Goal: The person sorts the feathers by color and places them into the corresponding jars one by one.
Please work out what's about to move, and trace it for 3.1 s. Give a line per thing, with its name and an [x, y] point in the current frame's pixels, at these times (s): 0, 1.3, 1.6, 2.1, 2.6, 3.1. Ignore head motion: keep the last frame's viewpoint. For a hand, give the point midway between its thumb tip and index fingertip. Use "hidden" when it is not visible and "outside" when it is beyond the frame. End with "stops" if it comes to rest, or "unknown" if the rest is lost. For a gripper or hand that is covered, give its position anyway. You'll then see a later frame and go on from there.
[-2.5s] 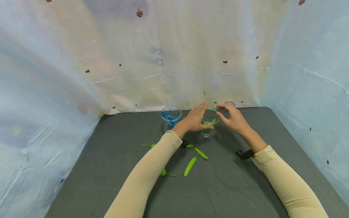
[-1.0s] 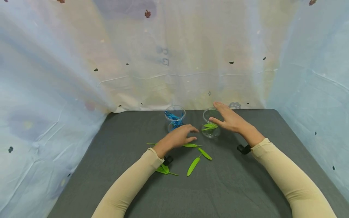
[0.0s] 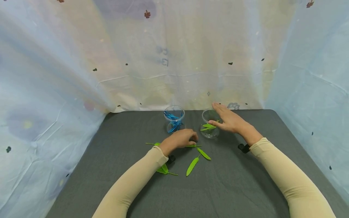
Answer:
green feather: [191, 146] hidden hidden hidden hidden [193, 128]
left hand: [195, 144] [198, 147] [197, 147] [197, 141] [196, 133] [194, 122]

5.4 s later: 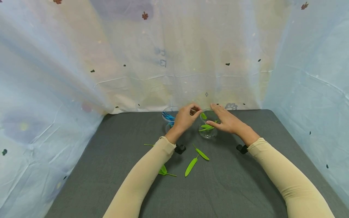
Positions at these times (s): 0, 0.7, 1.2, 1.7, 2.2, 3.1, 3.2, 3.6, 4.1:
left hand: [200, 111] [203, 115] [199, 115] [197, 121] [195, 132] [192, 146] stops

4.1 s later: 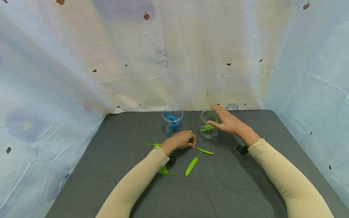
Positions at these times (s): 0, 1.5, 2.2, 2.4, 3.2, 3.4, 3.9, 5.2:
green feather: [206, 151] [199, 142] [198, 132] [198, 129] [196, 117] [198, 116] [203, 114] [209, 116]
left hand: [192, 148] [190, 134] [187, 126] [186, 123] [184, 114] [186, 113] [192, 112] [201, 114]

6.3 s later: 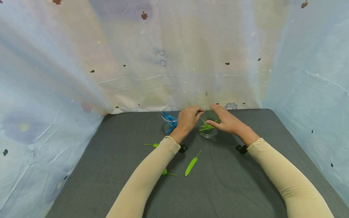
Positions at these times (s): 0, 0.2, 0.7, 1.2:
left hand: [203, 113] [200, 113] [196, 117] [195, 126]

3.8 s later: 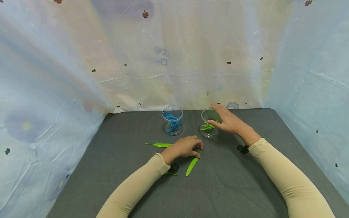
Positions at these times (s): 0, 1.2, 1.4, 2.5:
green feather: [192, 167] [191, 168] [191, 165] [193, 146]
left hand: [199, 156] [195, 151] [194, 148] [189, 128]

